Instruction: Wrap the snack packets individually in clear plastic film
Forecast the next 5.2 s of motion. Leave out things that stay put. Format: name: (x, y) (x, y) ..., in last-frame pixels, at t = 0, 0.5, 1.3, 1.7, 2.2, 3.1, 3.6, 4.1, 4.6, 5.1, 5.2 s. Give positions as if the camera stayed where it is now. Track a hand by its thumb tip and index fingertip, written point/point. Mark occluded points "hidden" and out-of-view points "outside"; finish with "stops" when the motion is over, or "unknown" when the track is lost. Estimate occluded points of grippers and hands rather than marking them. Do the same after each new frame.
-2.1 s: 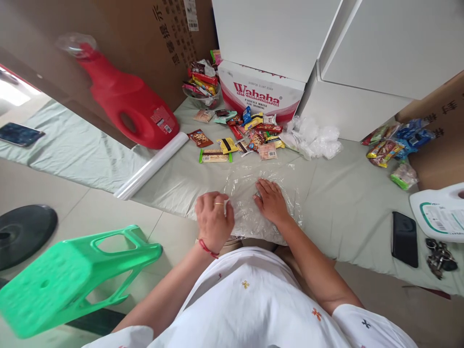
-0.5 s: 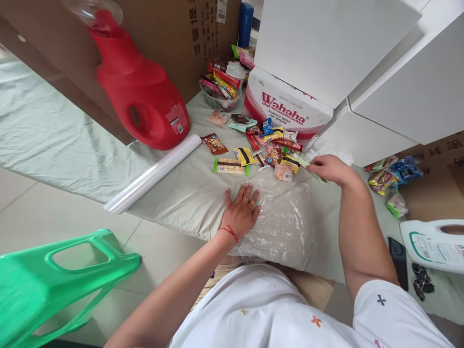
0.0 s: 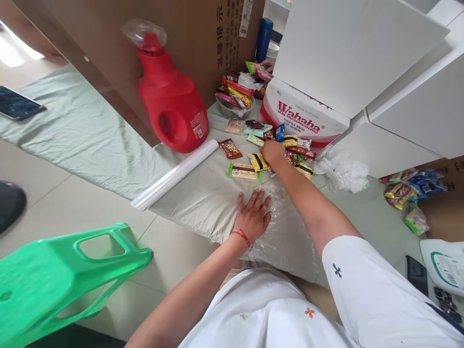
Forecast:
light green snack packet: (257, 141) (289, 190) (285, 211) (286, 213) (282, 206) (285, 207) (275, 219) (286, 220) stops
bright red snack packet: (268, 135) (282, 181) (281, 217) (282, 217) (278, 212) (286, 211) (275, 224) (287, 227) stops
dark red snack packet: (302, 152) (302, 152) (302, 152) (302, 152) (302, 152) (302, 152) (302, 152) (302, 152) (304, 164) (285, 214) (286, 213)
right hand: (263, 147)/(267, 146) (296, 197)/(295, 194) (288, 224)/(288, 211) (288, 221)/(287, 213) (282, 218)/(283, 210) (296, 217)/(288, 208) (285, 226)/(277, 215) (310, 162)/(307, 158) (308, 171)/(307, 165) (292, 219)/(285, 214) (292, 217)/(285, 211)

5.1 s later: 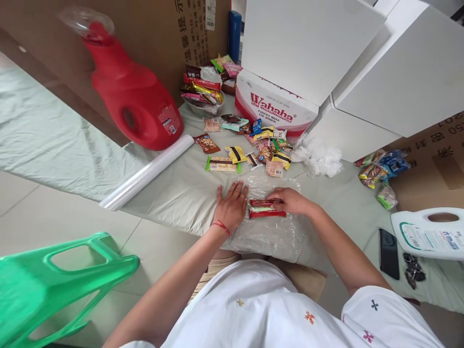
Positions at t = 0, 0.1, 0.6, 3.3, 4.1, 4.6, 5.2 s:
clear plastic film sheet: (270, 220) (270, 220) (269, 218) (273, 214) (265, 209) (261, 208) (271, 209)
bright red snack packet: (267, 215) (267, 215) (267, 215) (272, 216) (261, 214) (257, 213) (272, 216)
left hand: (246, 199)/(249, 187) (245, 199)/(249, 187) (245, 199)/(248, 186) (261, 219)/(264, 222) (255, 235)/(258, 219) (226, 199)/(225, 192) (262, 210)/(269, 200)
right hand: (271, 206)/(265, 202) (271, 204)/(265, 199) (265, 184)/(261, 176) (284, 232)/(277, 233) (268, 197)/(265, 199) (267, 197)/(264, 199) (290, 192)/(287, 188)

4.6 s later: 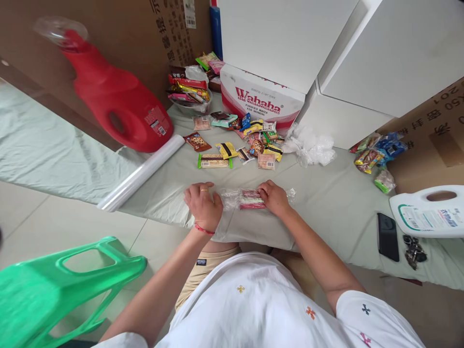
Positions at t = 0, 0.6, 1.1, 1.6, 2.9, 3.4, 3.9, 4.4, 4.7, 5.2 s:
clear plastic film sheet: (252, 199) (263, 200) (263, 200) (265, 200) (255, 200) (261, 199) (263, 199) (262, 198) (259, 199) (256, 199)
light green snack packet: (252, 200) (267, 202) (265, 201) (267, 201) (251, 202) hidden hidden hidden hidden hidden
bright red snack packet: (252, 206) (268, 208) (266, 206) (267, 206) (249, 209) hidden hidden hidden hidden hidden
dark red snack packet: (251, 194) (267, 195) (266, 195) (267, 195) (256, 194) hidden hidden hidden hidden hidden
left hand: (218, 193)/(218, 187) (256, 202)/(263, 192) (256, 201)/(262, 192) (256, 202)/(263, 192) (232, 202)/(231, 203) (253, 192)/(258, 197) (259, 199)/(259, 195) (257, 193)/(256, 190) (259, 189)/(257, 191) (255, 185)/(253, 189)
right hand: (261, 189)/(258, 191) (283, 182)/(280, 178) (288, 194)/(290, 191) (283, 194)/(287, 198) (256, 211)/(248, 194) (258, 214)/(260, 189) (268, 209)/(265, 190) (265, 203)/(257, 201) (265, 204)/(256, 199) (261, 208)/(254, 194)

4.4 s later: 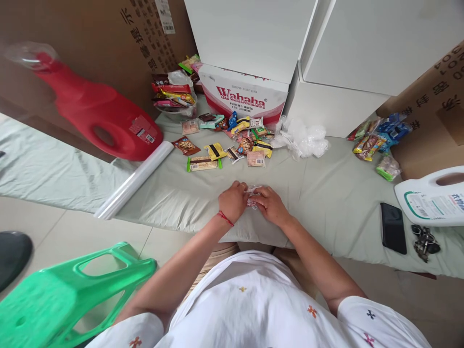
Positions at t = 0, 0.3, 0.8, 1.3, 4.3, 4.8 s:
left hand: (247, 192)/(247, 189) (250, 188)/(248, 190) (246, 184)/(244, 188) (250, 190)/(245, 195) (202, 212)/(203, 196) (201, 214)/(200, 199)

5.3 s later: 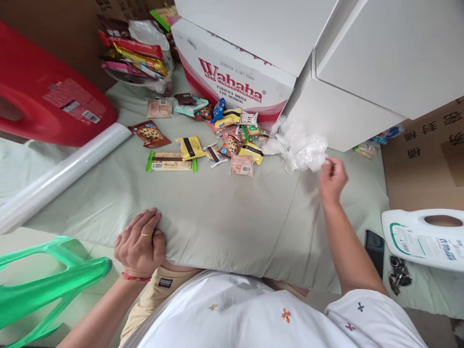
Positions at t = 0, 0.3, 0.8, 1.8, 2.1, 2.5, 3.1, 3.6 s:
small clear plastic film piece: (316, 158) (296, 160) (234, 229) (244, 270) (237, 252) (240, 270) (274, 230) (274, 232)
clear plastic bowl: (138, 77) (138, 77) (138, 77) (138, 77) (138, 77) (138, 77) (138, 77) (139, 90)
bunch of assorted snack bars: (133, 56) (133, 56) (133, 56) (133, 56) (133, 56) (133, 56) (133, 56) (144, 66)
left hand: (162, 231)/(163, 215) (160, 232)/(160, 223) (236, 236)/(232, 236) (209, 273)/(227, 266) (214, 277)/(218, 262) (220, 287)/(225, 267) (148, 115)/(147, 108) (153, 103)/(147, 113)
right hand: (326, 163)/(325, 158) (295, 170)/(296, 173) (248, 242)/(253, 226) (259, 292)/(258, 283) (252, 283)/(255, 273) (258, 265)/(264, 253) (289, 230)/(290, 227) (288, 230)/(289, 228)

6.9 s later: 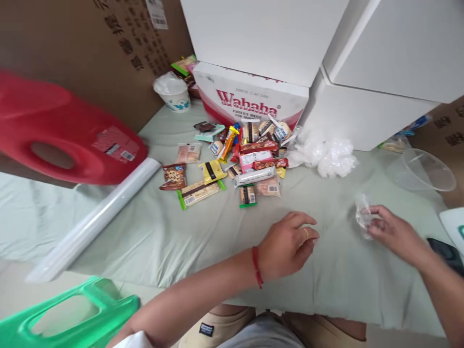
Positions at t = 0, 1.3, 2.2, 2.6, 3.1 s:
small clear plastic film piece: (364, 215) (344, 227) hidden hidden hidden
white paper cup: (178, 100) (238, 163) (304, 250) (301, 238) (303, 242)
crumpled wad of plastic film: (170, 84) (237, 162) (282, 228) (362, 160) (325, 153)
left hand: (310, 239)/(317, 239) (228, 189)/(235, 182) (276, 260)/(284, 256) (276, 252)/(285, 254) (277, 260)/(289, 264)
right hand: (369, 224)/(368, 222) (355, 245)/(346, 232) (296, 239)/(288, 229) (357, 169)/(363, 154) (326, 143)/(329, 139)

